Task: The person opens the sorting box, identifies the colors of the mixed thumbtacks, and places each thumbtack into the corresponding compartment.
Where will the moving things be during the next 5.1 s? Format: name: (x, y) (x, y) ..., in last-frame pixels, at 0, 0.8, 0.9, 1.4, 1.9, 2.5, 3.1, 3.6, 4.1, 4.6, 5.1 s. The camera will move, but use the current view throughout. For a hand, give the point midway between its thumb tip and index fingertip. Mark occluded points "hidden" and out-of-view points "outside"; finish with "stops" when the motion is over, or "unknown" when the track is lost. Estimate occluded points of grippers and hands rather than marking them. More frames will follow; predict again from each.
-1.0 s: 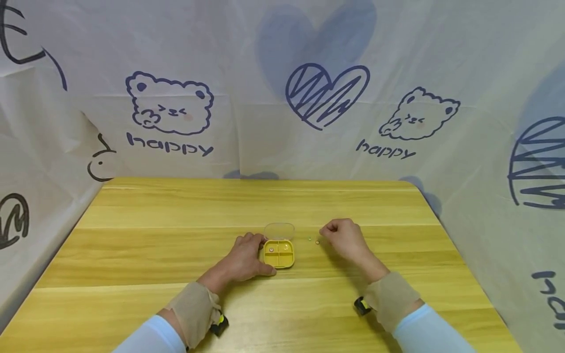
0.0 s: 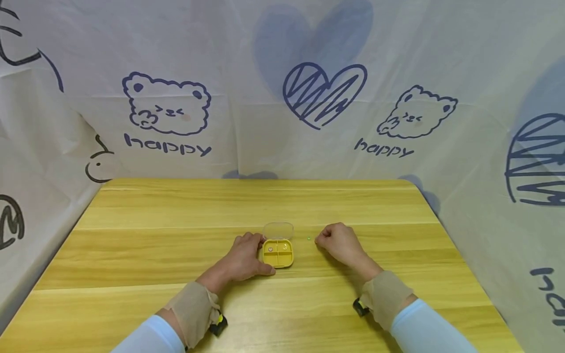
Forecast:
red thumbtack: hidden hidden hidden (311, 236) (312, 229) (323, 221) (328, 222) (328, 224) (321, 226) (285, 237) (271, 251)
right hand: (316, 239) (316, 234) (316, 234) (310, 233) (311, 227) (321, 221) (325, 220) (323, 223) (317, 225) (285, 235) (272, 247)

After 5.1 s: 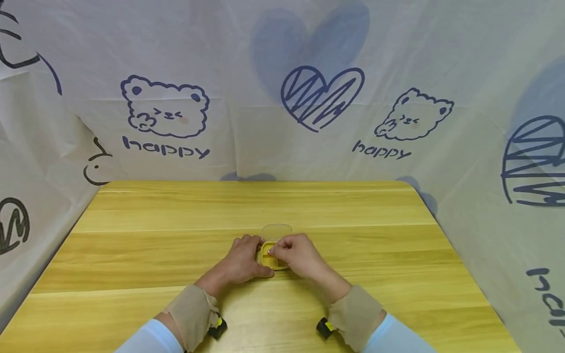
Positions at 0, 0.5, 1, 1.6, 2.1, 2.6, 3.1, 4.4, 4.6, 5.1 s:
right hand: (271, 249) (274, 256) (272, 256) (278, 252) (300, 235) (308, 233) (307, 235) (308, 235) (308, 233) (310, 229)

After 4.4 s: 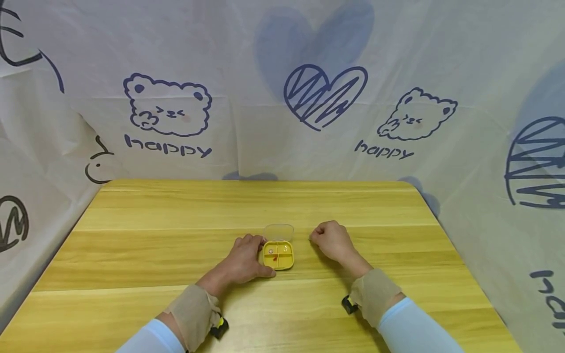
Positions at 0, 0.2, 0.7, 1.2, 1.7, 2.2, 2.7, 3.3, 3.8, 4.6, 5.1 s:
right hand: (310, 235) (310, 233) (312, 229) (310, 224) (314, 221) (316, 222) (314, 227) (315, 227) (315, 227) (305, 231) (290, 248)

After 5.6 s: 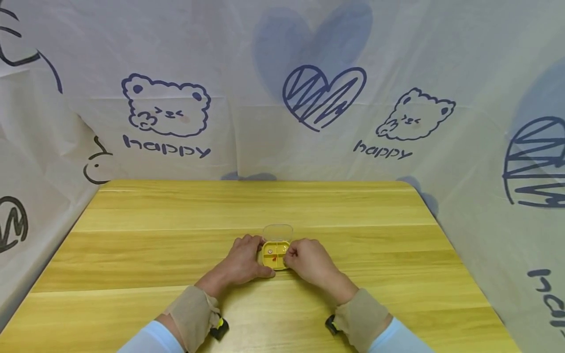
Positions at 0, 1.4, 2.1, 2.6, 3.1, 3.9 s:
right hand: (286, 256) (293, 222) (286, 246) stops

